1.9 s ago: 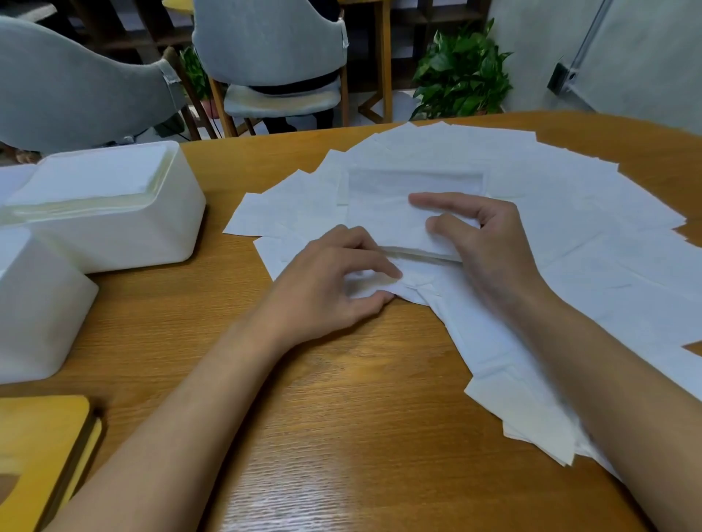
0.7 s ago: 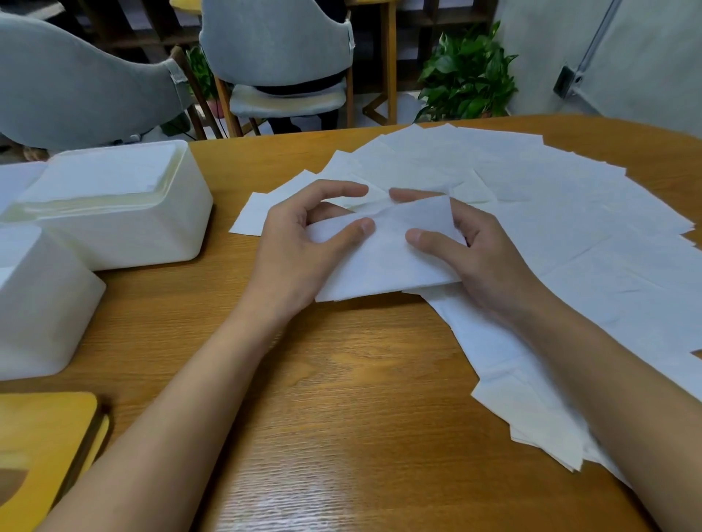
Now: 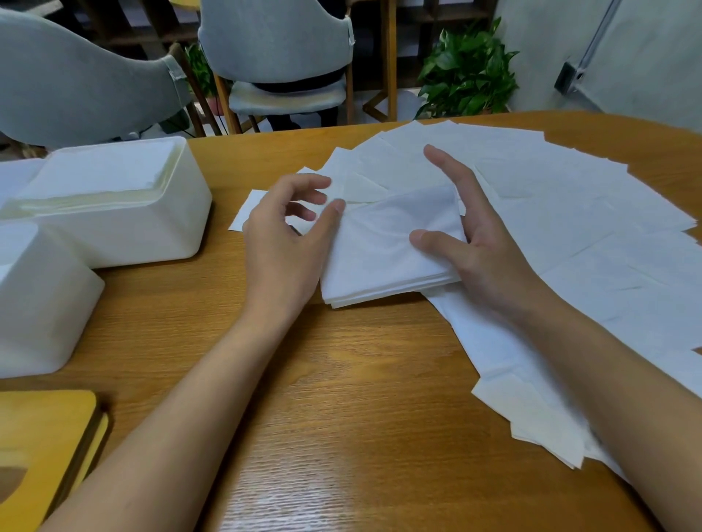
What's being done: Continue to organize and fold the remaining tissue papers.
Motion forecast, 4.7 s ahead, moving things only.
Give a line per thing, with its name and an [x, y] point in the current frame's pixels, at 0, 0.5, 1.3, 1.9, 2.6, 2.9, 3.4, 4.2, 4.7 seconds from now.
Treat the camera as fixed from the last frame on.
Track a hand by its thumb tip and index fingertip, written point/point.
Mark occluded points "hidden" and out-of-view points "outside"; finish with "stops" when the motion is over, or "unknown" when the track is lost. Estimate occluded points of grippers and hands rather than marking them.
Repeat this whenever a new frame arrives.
stack of white tissues: [389, 246] [386, 239] [425, 205] [425, 207] [423, 208] [423, 209] [414, 209] [407, 219] [411, 232]
white tissue: hidden hidden [344, 251] [344, 251] [347, 253] [350, 254] [362, 253] [362, 244] [366, 232]
left hand: [339, 198]/[328, 183] [364, 215]/[349, 180] [361, 254]/[361, 249] [373, 262]/[368, 254] [364, 252]/[364, 259] [366, 240]/[361, 241] [368, 228]/[383, 219] [372, 212]/[380, 191] [347, 209]/[334, 171]
right hand: [412, 232]/[423, 154] [412, 240]/[392, 215] [448, 215]/[431, 185] [447, 217]/[428, 187] [445, 216]/[428, 186] [446, 216]/[429, 188] [429, 227]/[413, 203] [393, 256]/[396, 233] [420, 226]/[419, 216]

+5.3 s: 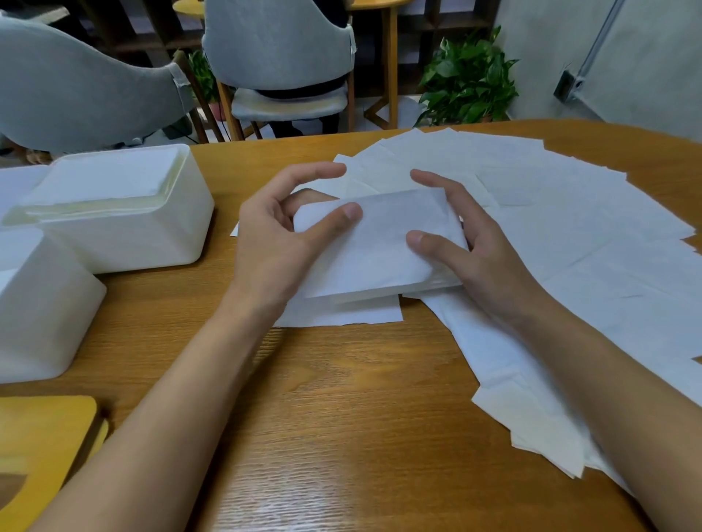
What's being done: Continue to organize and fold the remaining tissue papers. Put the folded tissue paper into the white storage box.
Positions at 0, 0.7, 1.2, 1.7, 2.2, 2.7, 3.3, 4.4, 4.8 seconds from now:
stack of white tissues: [382, 247] [386, 250] [389, 250] [392, 246] [392, 252] [385, 256] [177, 291] outside outside
left hand: [354, 208]/[337, 174] [363, 226]/[352, 190] [378, 228]/[364, 199] [367, 219]/[335, 181] [377, 243]/[362, 188] [363, 233]/[348, 179] [123, 295]/[135, 223] outside outside
right hand: [411, 232]/[413, 175] [409, 237]/[421, 170] [402, 242]/[417, 172] [412, 236]/[425, 165] [402, 246]/[438, 159] [432, 195]/[434, 149] [240, 288]/[216, 228] outside outside/[35, 277]

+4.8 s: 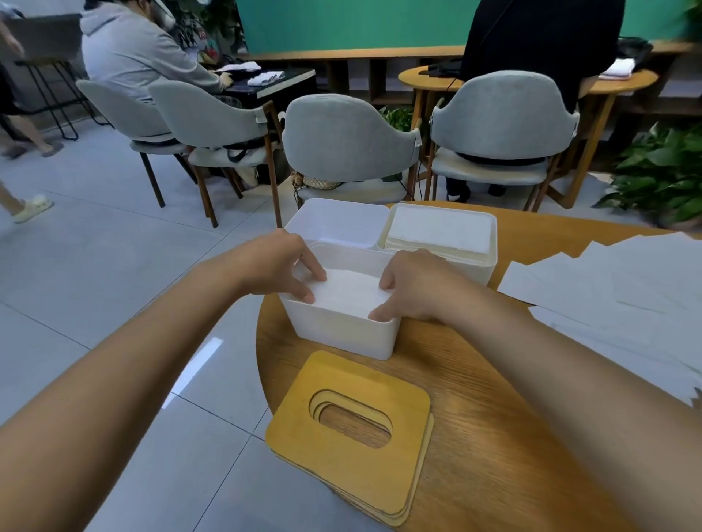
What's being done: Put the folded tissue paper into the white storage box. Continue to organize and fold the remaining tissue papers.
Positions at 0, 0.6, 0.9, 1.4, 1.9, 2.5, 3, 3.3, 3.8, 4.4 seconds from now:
left hand: [310, 295]/[325, 272] [388, 275]/[393, 251] [532, 316]/[533, 297] outside outside outside outside outside outside outside
right hand: [367, 318]/[384, 288] [418, 287]/[415, 263] [560, 343]/[557, 323] outside outside outside outside outside outside outside

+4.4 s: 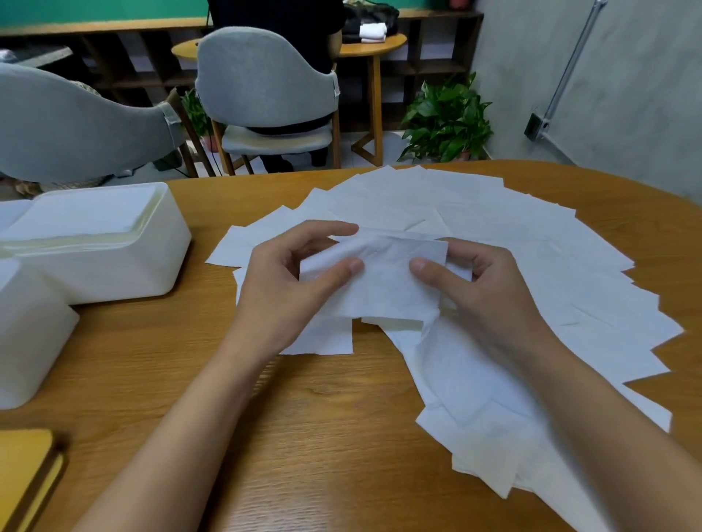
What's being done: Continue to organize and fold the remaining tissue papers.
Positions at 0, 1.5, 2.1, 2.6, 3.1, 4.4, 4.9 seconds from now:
stack of white tissues: [400, 263] [350, 275] [379, 250] [357, 252] [328, 323] [448, 250] [438, 259]
white tissue: [307, 331] [307, 331] [308, 324] [327, 313] [329, 321] hidden hidden
white tissue: hidden hidden hidden hidden hidden [471, 350] [464, 330]
left hand: [358, 262]/[354, 231] [318, 241]/[319, 241] [311, 297]/[316, 281] [308, 284]/[313, 281] [320, 291]/[318, 271] [487, 416]/[472, 337] [423, 311]/[430, 324]
right hand: [420, 262]/[410, 254] [375, 271]/[357, 248] [408, 256]/[390, 232] [373, 254]/[358, 244] [337, 300]/[321, 282] [475, 253]/[457, 230] [466, 243]/[444, 244]

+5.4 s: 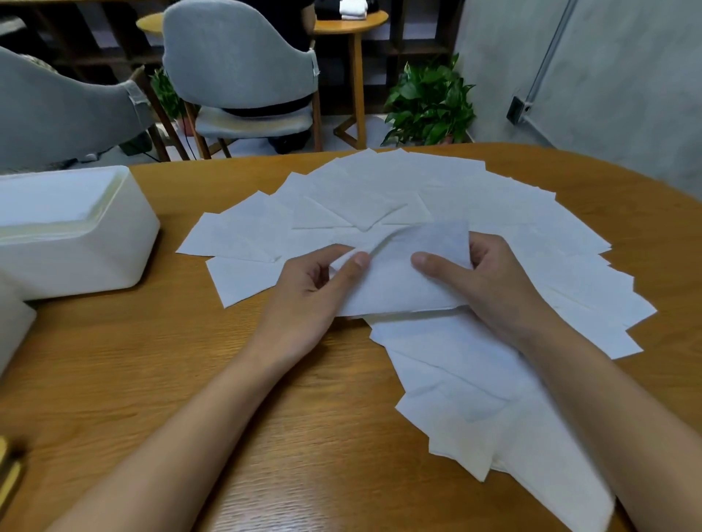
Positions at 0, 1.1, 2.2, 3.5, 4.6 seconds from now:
stack of white tissues: [404, 274] [421, 244] [410, 256] [418, 258] [417, 245]
white tissue: [450, 349] [453, 340] [410, 253] [418, 249] hidden
left hand: [364, 254]/[380, 261] [422, 361]/[424, 315] [372, 271]/[360, 250] [352, 255]/[357, 254] [440, 399]/[440, 349]
right hand: [418, 254]/[415, 251] [445, 250]/[424, 228] [437, 244]/[450, 182] [429, 239]/[423, 249] [442, 255]/[421, 233]

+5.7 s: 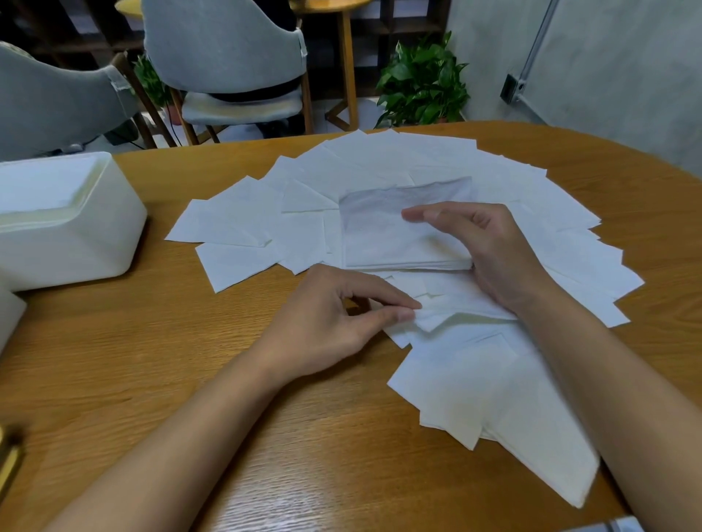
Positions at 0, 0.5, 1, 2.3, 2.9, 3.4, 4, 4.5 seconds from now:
stack of white tissues: [404, 227] [396, 208] [391, 252] [405, 228] [400, 230] [393, 261] [375, 276] [372, 283]
white tissue: [461, 305] [402, 255] [389, 244] hidden hidden hidden hidden hidden
white tissue: hidden [439, 329] [439, 329] [439, 329] [449, 302] [404, 238] [388, 259] [379, 270]
left hand: [403, 311]/[411, 305] [348, 231]/[358, 226] [329, 218]/[344, 223] [416, 308]/[401, 264] [405, 296]/[404, 293] [332, 226]/[340, 233] [356, 242]/[353, 234] [353, 246]/[351, 248]
right hand: [428, 215]/[408, 216] [481, 170]/[404, 213] [412, 231]/[405, 233] [427, 235]/[405, 214] [426, 216]/[405, 216] [481, 177]/[404, 197] [400, 246]/[401, 259] [395, 242]/[392, 260]

